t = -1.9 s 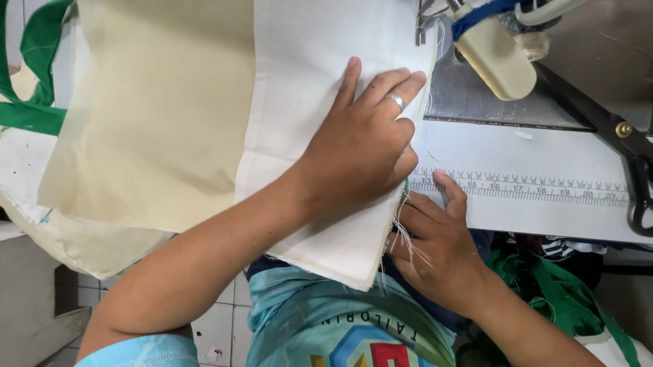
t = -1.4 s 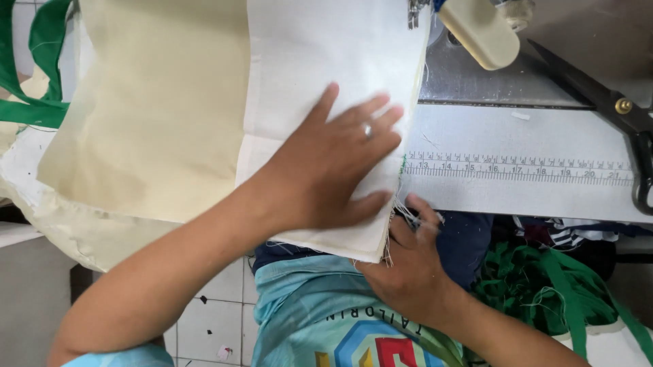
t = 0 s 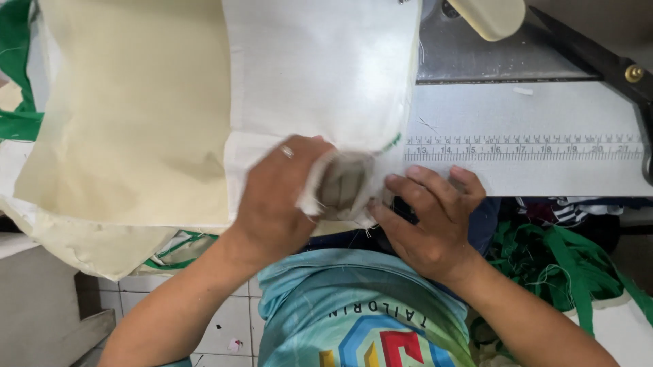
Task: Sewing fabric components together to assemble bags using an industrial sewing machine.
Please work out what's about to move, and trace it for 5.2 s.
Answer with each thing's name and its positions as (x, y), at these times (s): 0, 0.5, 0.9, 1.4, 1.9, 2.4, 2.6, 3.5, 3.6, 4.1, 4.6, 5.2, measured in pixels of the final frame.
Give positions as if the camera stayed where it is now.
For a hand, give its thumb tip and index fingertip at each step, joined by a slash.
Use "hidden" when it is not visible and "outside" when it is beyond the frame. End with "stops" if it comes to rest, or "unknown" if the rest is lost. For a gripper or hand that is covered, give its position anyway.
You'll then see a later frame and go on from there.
cream and white fabric bag with green handles: (225, 97) (218, 90) (220, 91) (211, 72) (219, 79) (217, 65) (219, 56) (223, 59) (223, 60) (222, 54) (218, 45) (219, 39)
left hand: (324, 186)/(328, 149) (330, 193)/(350, 148) (383, 150)/(370, 161) (311, 164)/(348, 106) (368, 152)/(370, 158) (367, 117)/(373, 119) (366, 96)/(375, 107) (359, 137)/(384, 126) (370, 155)/(388, 120) (356, 144)/(372, 123) (344, 125)/(371, 112) (362, 129)/(371, 126)
right hand: (373, 199)/(373, 207) (370, 213)/(361, 215) (373, 204)/(359, 210) (382, 219)/(378, 224) (372, 207)/(369, 210) (386, 172)/(361, 175) (387, 160)/(368, 164) (380, 186)/(365, 186) (372, 186)/(370, 190) (384, 158)/(367, 171) (387, 156)/(373, 157) (383, 161)/(374, 155)

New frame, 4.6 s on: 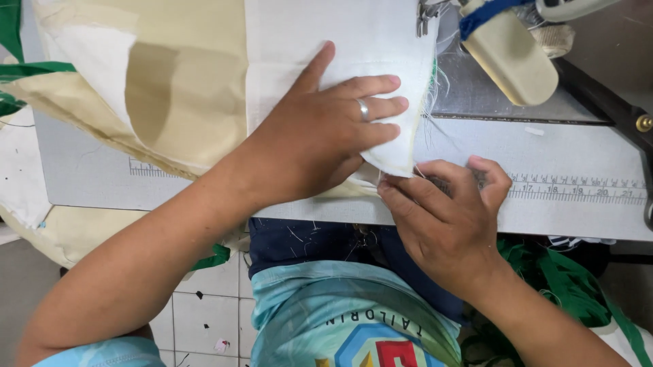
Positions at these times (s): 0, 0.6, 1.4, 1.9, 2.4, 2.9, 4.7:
cream and white fabric bag with green handles: (233, 66) (234, 60) (228, 46) (224, 34) (229, 28) (227, 24) (208, 11)
left hand: (356, 152)/(384, 142) (374, 159)/(383, 158) (378, 138)/(393, 123) (384, 101)/(382, 86) (376, 103)/(385, 105) (376, 85)/(398, 74) (397, 25)/(404, 6)
right hand: (398, 188)/(383, 188) (393, 192)/(385, 187) (396, 165)/(394, 152) (395, 148)/(402, 126) (400, 147)/(404, 121) (395, 139)/(409, 98) unknown

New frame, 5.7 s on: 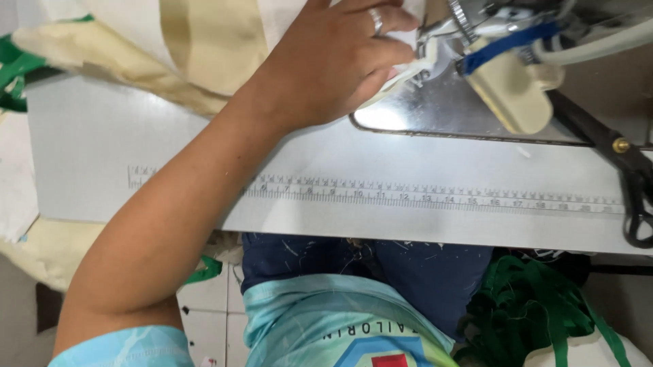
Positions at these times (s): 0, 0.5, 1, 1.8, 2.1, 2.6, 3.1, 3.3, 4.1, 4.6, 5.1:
cream and white fabric bag with green handles: (225, 36) (218, 40) (203, 64) (187, 126) (189, 129) (191, 130) (193, 133) (199, 141) (223, 159) (229, 164) (240, 180)
left hand: (394, 65)/(405, 63) (392, 67)/(408, 65) (246, 165)/(158, 85) (341, 187)/(342, 125) (307, 120)/(292, 137) (347, 134)/(325, 110) (335, 126)/(327, 143) (369, 126)/(341, 108) (396, 175)/(368, 174) (369, 180)/(365, 179) (400, 191)/(387, 192)

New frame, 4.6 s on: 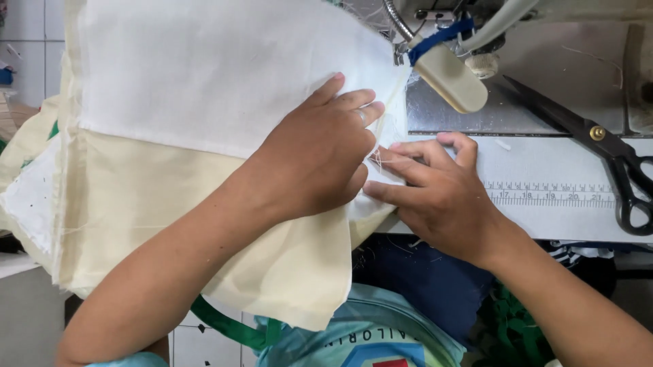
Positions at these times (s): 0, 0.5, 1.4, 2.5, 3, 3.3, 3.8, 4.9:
cream and white fabric bag with green handles: (225, 148) (236, 163) (228, 159) (231, 158) (235, 161) (234, 165) (243, 165) (230, 127)
left hand: (349, 158)/(348, 161) (377, 166)/(367, 170) (354, 152)/(346, 154) (356, 154)/(348, 156) (361, 164)/(343, 160) (379, 211)/(370, 200) (376, 199)/(369, 201) (367, 271)/(374, 189)
right hand: (400, 187)/(367, 192) (401, 196)/(379, 207) (398, 206)/(389, 160) (399, 110)/(409, 122) (441, 172)/(418, 149) (391, 215)/(387, 219) (384, 213)/(384, 235) (376, 255)/(374, 261)

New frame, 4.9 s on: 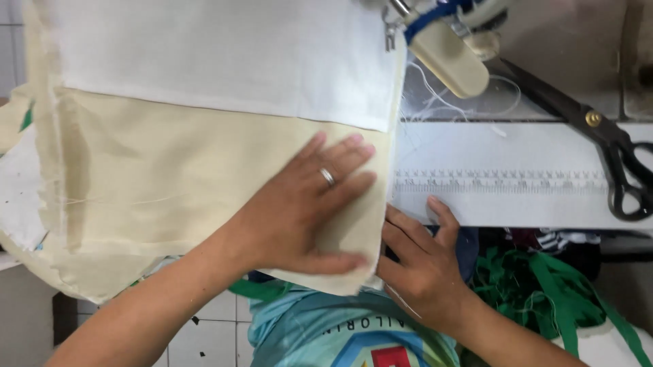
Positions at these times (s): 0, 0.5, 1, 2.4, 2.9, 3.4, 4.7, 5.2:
cream and white fabric bag with green handles: (219, 117) (232, 116) (234, 124) (237, 90) (240, 91) (228, 94) (227, 60) (211, 40)
left hand: (365, 266)/(372, 182) (362, 242)/(362, 234) (380, 193)/(376, 149) (389, 224)/(370, 179) (381, 214)/(382, 215) (369, 208)/(368, 216) (362, 162)/(374, 159) (349, 122)/(372, 117)
right hand: (373, 249)/(372, 255) (370, 255)/(376, 264) (371, 254)/(376, 264) (391, 236)/(401, 226) (396, 233)/(395, 230) (378, 238)/(388, 229) (401, 179)/(389, 154) (400, 153)/(389, 108)

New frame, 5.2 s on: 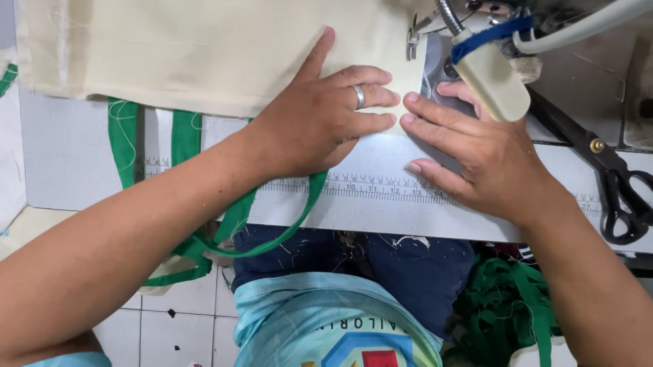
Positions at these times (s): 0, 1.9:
cream and white fabric bag with green handles: (225, 31) outside
left hand: (361, 129)/(385, 126) (247, 7)/outside
right hand: (411, 165)/(405, 119) (632, 167)/(647, 150)

